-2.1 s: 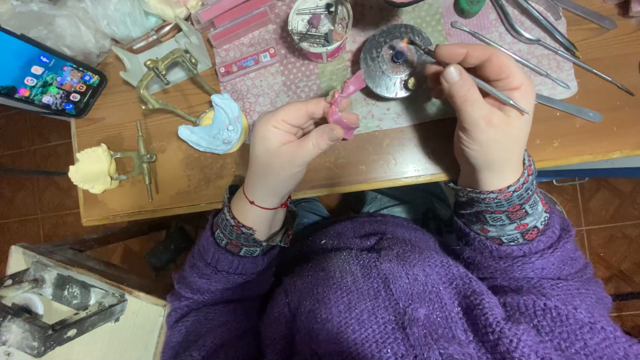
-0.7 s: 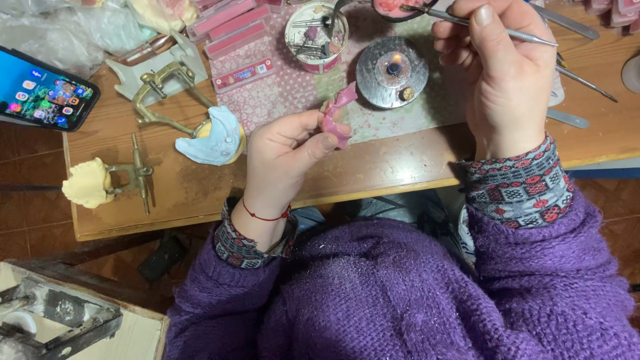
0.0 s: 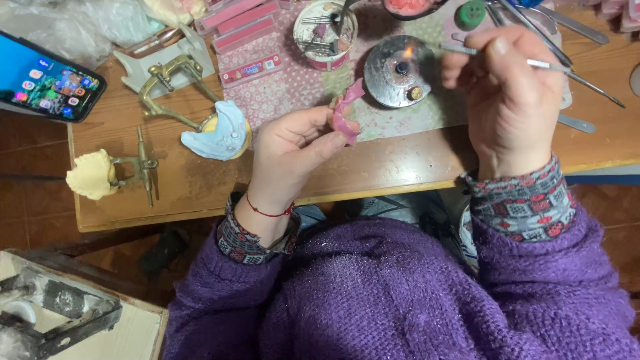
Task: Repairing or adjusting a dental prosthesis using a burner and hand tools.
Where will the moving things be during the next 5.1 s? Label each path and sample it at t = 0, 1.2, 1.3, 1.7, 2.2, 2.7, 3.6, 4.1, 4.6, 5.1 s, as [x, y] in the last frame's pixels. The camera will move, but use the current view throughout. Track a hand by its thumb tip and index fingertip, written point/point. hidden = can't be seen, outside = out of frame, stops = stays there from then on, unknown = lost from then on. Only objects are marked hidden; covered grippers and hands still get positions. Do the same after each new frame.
pink denture: [343, 111] [347, 127] [347, 127] [348, 127] [346, 126] [346, 125] [347, 122] [343, 123] [355, 122] [349, 125]
metal wax spatula: [500, 58] [410, 150] [409, 152] [408, 157] [408, 157] [430, 151] [516, 89] [458, 108] stops
left hand: [343, 138]/[349, 123] [340, 153]/[351, 140] [340, 152]/[352, 138] [339, 152]/[354, 139] [339, 150]/[351, 141] [340, 149]/[353, 138] [341, 146]/[353, 132] [340, 152]/[346, 129] [350, 158]/[346, 127] [345, 160]/[348, 133]
right hand: [501, 47]/[479, 50] [398, 153]/[397, 143] [395, 157]/[394, 146] [394, 158]/[393, 149] [393, 157]/[392, 149] [420, 150]/[418, 141] [505, 88]/[500, 81] [442, 109]/[438, 94] [448, 104]/[439, 87] [456, 101]/[445, 96]

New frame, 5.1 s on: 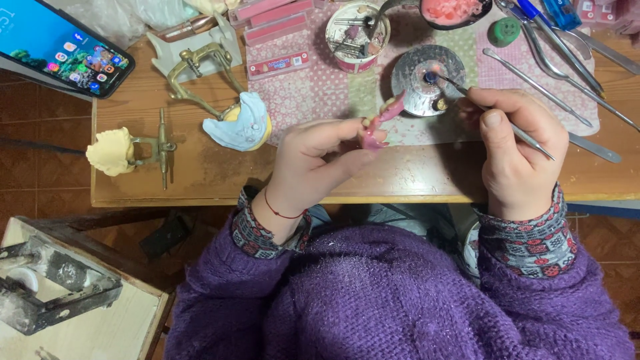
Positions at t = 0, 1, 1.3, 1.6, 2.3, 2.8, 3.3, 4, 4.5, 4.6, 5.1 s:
pink denture: [378, 122] [369, 121] [355, 108] [356, 108] [384, 114] [372, 132] stops
metal wax spatula: [492, 115] [497, 112] [494, 112] [493, 112] [495, 117] [491, 111] [498, 107] [429, 180] [432, 181] [434, 182] [429, 182]
left hand: [369, 157]/[375, 130] [362, 155]/[372, 127] [349, 142]/[361, 118] [351, 141]/[361, 117] [376, 153]/[370, 119] [356, 161]/[353, 135] [350, 158]/[355, 139] stops
right hand: [488, 109]/[476, 104] [490, 112]/[482, 103] [486, 111]/[481, 102] [486, 112]/[480, 102] [490, 112]/[482, 99] [491, 107]/[483, 94] [499, 105]/[489, 97] [421, 188]/[413, 174] [419, 183]/[410, 176] [421, 184]/[412, 175] [416, 185]/[408, 176]

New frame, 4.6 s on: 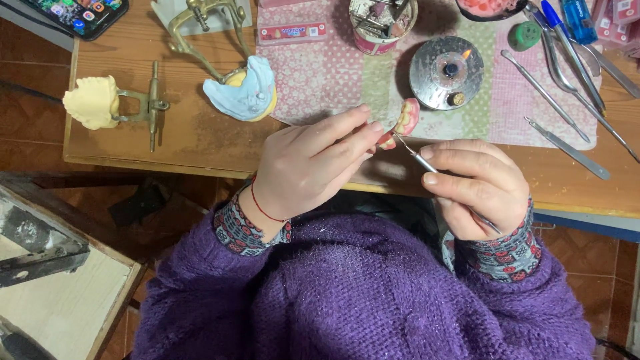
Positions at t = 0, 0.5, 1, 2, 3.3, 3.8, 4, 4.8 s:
pink denture: [398, 126] [398, 126] [399, 126] [397, 125] [399, 129] [370, 128] [371, 122] [368, 113]
metal wax spatula: [448, 185] [442, 185] [440, 183] [450, 188] [451, 192] [499, 164] [501, 150] [421, 180]
left hand: [363, 150]/[378, 127] [363, 152]/[379, 127] [364, 149]/[380, 128] [364, 149]/[377, 127] [367, 154]/[376, 133] [356, 148]/[369, 137] [351, 137]/[367, 130] [370, 150]/[369, 132]
right hand: [432, 185]/[428, 175] [426, 186]/[423, 175] [425, 182]/[421, 173] [438, 188]/[437, 182] [438, 193]/[441, 187] [492, 168]/[487, 145] [486, 162]/[482, 143] [411, 205]/[409, 174]

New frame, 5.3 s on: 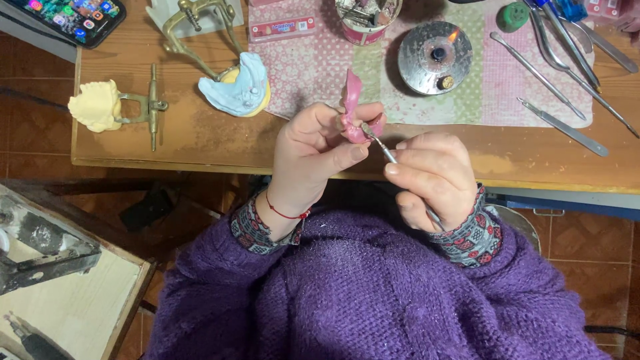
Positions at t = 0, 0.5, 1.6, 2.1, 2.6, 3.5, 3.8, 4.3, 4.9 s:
pink denture: [353, 110] [348, 112] [371, 116] [374, 131] [361, 119] [381, 86] [381, 85] [386, 96] [394, 122]
metal wax spatula: [403, 175] [403, 177] [438, 125] [441, 142] [460, 142] [504, 76] [503, 76] [468, 150] [460, 159]
left hand: [363, 149]/[353, 134] [358, 150]/[346, 132] [371, 148]/[363, 128] [373, 171]/[370, 134] [368, 160]/[366, 133] [367, 88]/[382, 88] [368, 82]/[383, 86] [370, 100]/[388, 108] [379, 129]/[394, 130]
right hand: [394, 197]/[391, 169] [390, 189]/[389, 169] [394, 148]/[432, 137] [393, 163]/[435, 154] [438, 129]/[441, 106] [530, 70]/[499, 65] [528, 68]/[499, 66] [485, 170]/[470, 150] [471, 174]/[455, 160]

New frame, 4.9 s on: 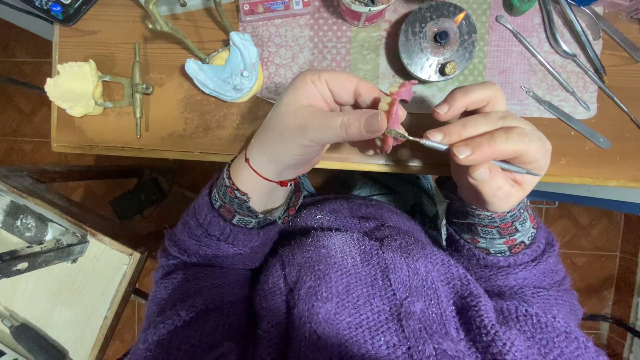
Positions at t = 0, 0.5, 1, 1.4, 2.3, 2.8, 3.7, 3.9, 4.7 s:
pink denture: [394, 112] [389, 114] [382, 109] [378, 106] [372, 108] [386, 116] [326, 102] [212, 76] [241, 74]
metal wax spatula: [463, 153] [460, 165] [447, 169] [447, 175] [438, 178] [450, 156] [538, 106] [534, 101] [527, 87]
left hand: [378, 120]/[394, 121] [374, 119]/[389, 118] [370, 116]/[384, 113] [367, 107]/[381, 111] [361, 109]/[375, 114] [369, 123]/[386, 123] [290, 109]/[322, 90] [190, 99]/[206, 85] [226, 91]/[228, 82]
right hand: [475, 170]/[458, 154] [463, 178]/[448, 167] [444, 182]/[436, 174] [431, 175]/[431, 175] [427, 186]/[425, 176] [454, 185]/[452, 152] [538, 106]/[534, 105] [537, 124]/[535, 116] [302, 60]/[295, 48]

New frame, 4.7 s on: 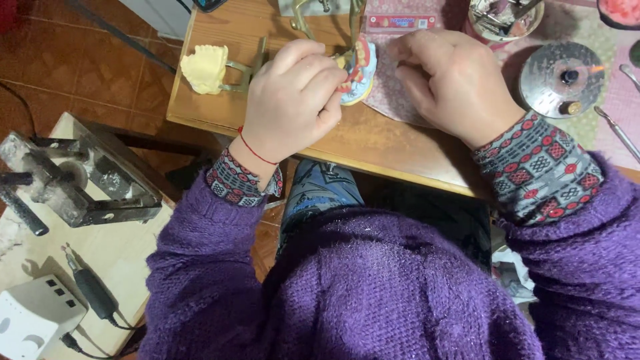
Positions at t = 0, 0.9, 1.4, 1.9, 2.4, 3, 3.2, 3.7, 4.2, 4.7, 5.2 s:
pink denture: [352, 72] [362, 80] [365, 75] [367, 74] [365, 78] [375, 74] [387, 80] [435, 88] [469, 104] [451, 99] [445, 89]
flat-handled metal scalpel: outside outside outside outside outside outside outside outside outside [617, 160] [617, 170]
left hand: [334, 84]/[340, 76] [344, 99]/[352, 80] [348, 96]/[352, 85] [358, 98]/[362, 82] [353, 106]/[356, 75] [361, 101]/[360, 78] [371, 106]/[370, 81] [433, 121]/[422, 57] [458, 130]/[462, 105] [433, 104]/[449, 113] [420, 85]/[453, 95]
right hand: [407, 69]/[404, 58] [397, 82]/[374, 57] [395, 81]/[375, 63] [395, 82]/[379, 65] [393, 82]/[377, 57] [403, 74]/[390, 27] [423, 71]/[407, 51] [451, 88]/[456, 68] [479, 109]/[497, 78] [623, 180]/[636, 180] [623, 189]/[627, 183]

